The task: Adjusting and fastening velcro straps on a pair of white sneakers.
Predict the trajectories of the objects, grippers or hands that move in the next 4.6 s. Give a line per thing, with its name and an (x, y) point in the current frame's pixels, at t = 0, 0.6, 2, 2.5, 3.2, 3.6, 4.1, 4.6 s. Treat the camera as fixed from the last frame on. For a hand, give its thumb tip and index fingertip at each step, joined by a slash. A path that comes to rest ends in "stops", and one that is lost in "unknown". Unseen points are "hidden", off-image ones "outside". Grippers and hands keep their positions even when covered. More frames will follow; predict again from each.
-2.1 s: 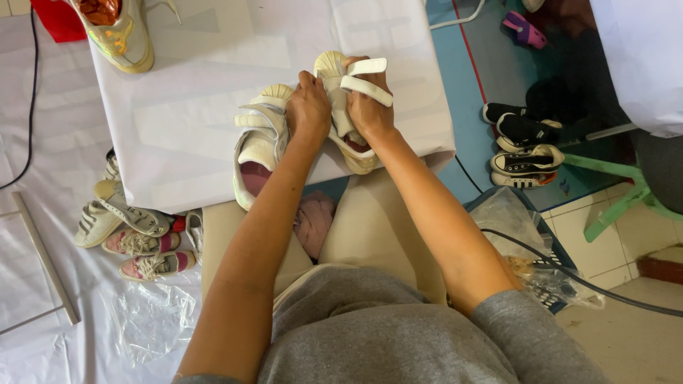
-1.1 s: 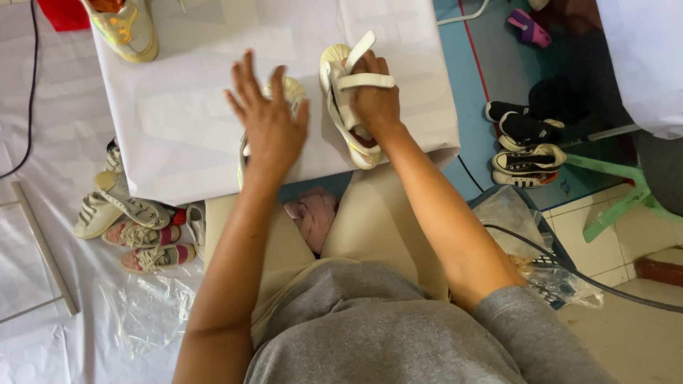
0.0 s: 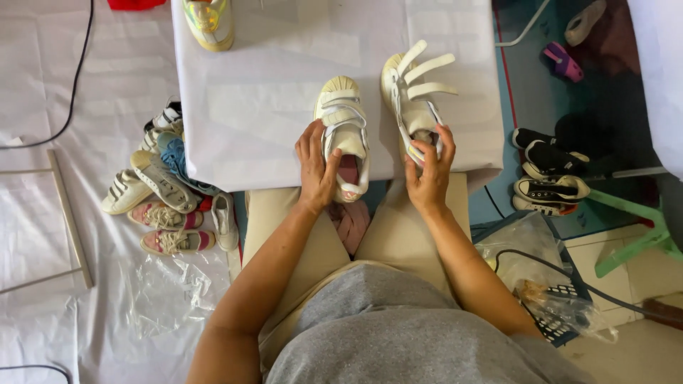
white velcro sneaker with maroon insole: (343, 139) (369, 151) (359, 162) stops
white velcro sneaker with paper stuffing: (412, 110) (438, 92) (428, 99) stops
left hand: (338, 152)/(325, 125) (371, 182)/(352, 140) (281, 157)/(285, 152) (309, 140)/(304, 148) (320, 150)/(323, 156) (319, 146)/(322, 149) (324, 140)/(327, 144) (323, 139)/(325, 143)
right hand: (407, 155)/(414, 144) (421, 140)/(444, 123) (360, 166)/(359, 158) (392, 149)/(391, 151) (397, 158)/(396, 159) (387, 143)/(383, 142) (390, 139)/(385, 138) (388, 136)/(384, 136)

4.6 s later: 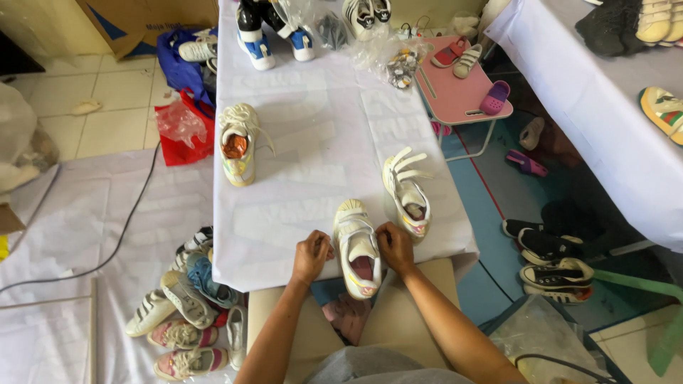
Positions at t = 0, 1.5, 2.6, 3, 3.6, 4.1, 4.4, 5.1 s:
white velcro sneaker with maroon insole: (357, 249) (357, 249) (350, 233) (349, 236) (353, 246) stops
left hand: (327, 240)/(329, 243) (326, 239)/(328, 242) (346, 225)/(347, 212) (344, 229)/(339, 215) (349, 242)/(343, 226) stops
right hand: (381, 233)/(377, 233) (379, 232)/(374, 231) (351, 230)/(364, 209) (370, 206)/(364, 209) (347, 240)/(347, 217) (352, 243)/(356, 228) (347, 249)/(356, 229) (348, 248)/(357, 234)

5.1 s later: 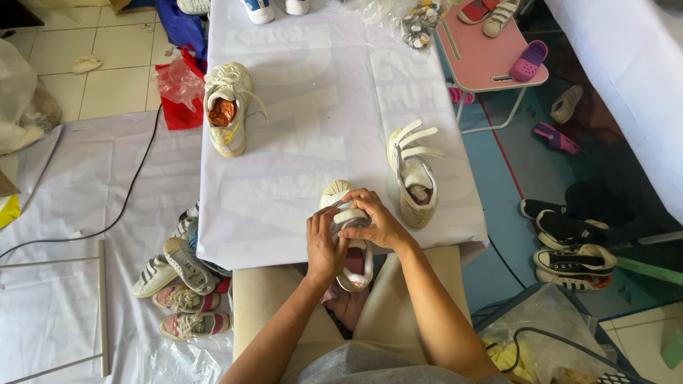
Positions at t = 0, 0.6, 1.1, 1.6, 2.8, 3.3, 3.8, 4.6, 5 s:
right hand: (339, 236)/(352, 220) (339, 230)/(349, 218) (338, 231)/(353, 213) (340, 226)/(350, 218) (346, 226)/(350, 212) (347, 220)/(348, 202) (352, 225)/(354, 202) (357, 209)/(360, 197) (381, 197)/(378, 186)

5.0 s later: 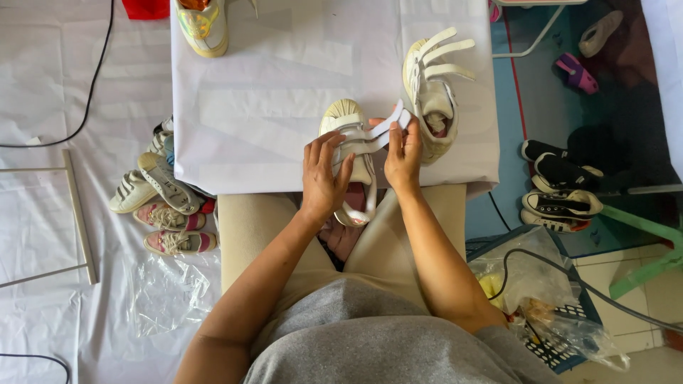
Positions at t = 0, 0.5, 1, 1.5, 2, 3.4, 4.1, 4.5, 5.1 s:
left hand: (352, 155)/(345, 138) (365, 140)/(359, 112) (332, 91)/(347, 93) (309, 100)/(318, 109) (355, 104)/(361, 110) (342, 132)/(347, 128) (350, 131)/(339, 129) (322, 120)/(321, 106) (366, 130)/(353, 139)
right hand: (395, 124)/(393, 110) (383, 122)/(383, 115) (394, 122)/(378, 115) (349, 146)/(356, 131) (313, 185)/(310, 180) (373, 134)/(364, 128) (379, 133)/(368, 129) (375, 132)/(366, 129) (374, 134)/(362, 127)

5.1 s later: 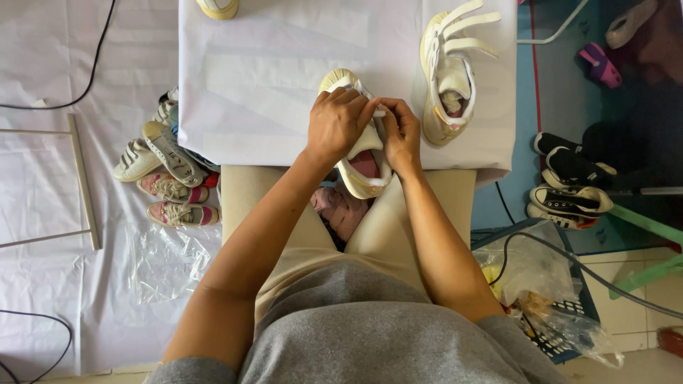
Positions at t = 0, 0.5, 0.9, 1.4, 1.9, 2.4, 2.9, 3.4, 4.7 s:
left hand: (378, 104)/(364, 114) (294, 82)/(302, 75) (331, 100)/(328, 92) (333, 104)/(327, 95) (335, 105)/(331, 97) (351, 108)/(356, 98) (377, 109)/(389, 103) (384, 109)/(384, 96) (388, 109)/(390, 91)
right hand: (386, 109)/(374, 102) (387, 108)/(377, 102) (384, 108)/(377, 102) (384, 107)/(377, 101) (366, 121)/(367, 94) (370, 124)/(367, 96) (376, 116)/(377, 100) (375, 115)/(374, 108) (404, 99)/(395, 84)

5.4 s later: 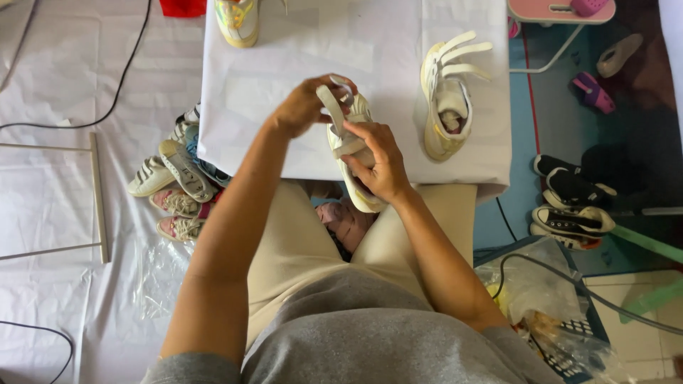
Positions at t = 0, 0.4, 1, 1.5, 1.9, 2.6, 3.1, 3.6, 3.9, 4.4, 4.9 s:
white velcro sneaker with maroon insole: (355, 151) (351, 148) (353, 142) (359, 148) (363, 147) (368, 157) stops
left hand: (349, 91)/(356, 87) (336, 83)/(346, 87) (332, 79)/(341, 79) (371, 98)/(378, 98) (357, 86)/(367, 82) (372, 106)/(381, 103) (387, 113)/(384, 102) (387, 113)/(387, 101) (386, 112)/(387, 101) (386, 112)/(386, 101) (378, 123)/(375, 116)
right hand: (340, 155)/(345, 124) (340, 150)/(334, 136) (336, 150)/(337, 121) (337, 153)/(341, 133) (383, 121)/(379, 112) (387, 118)/(382, 120) stops

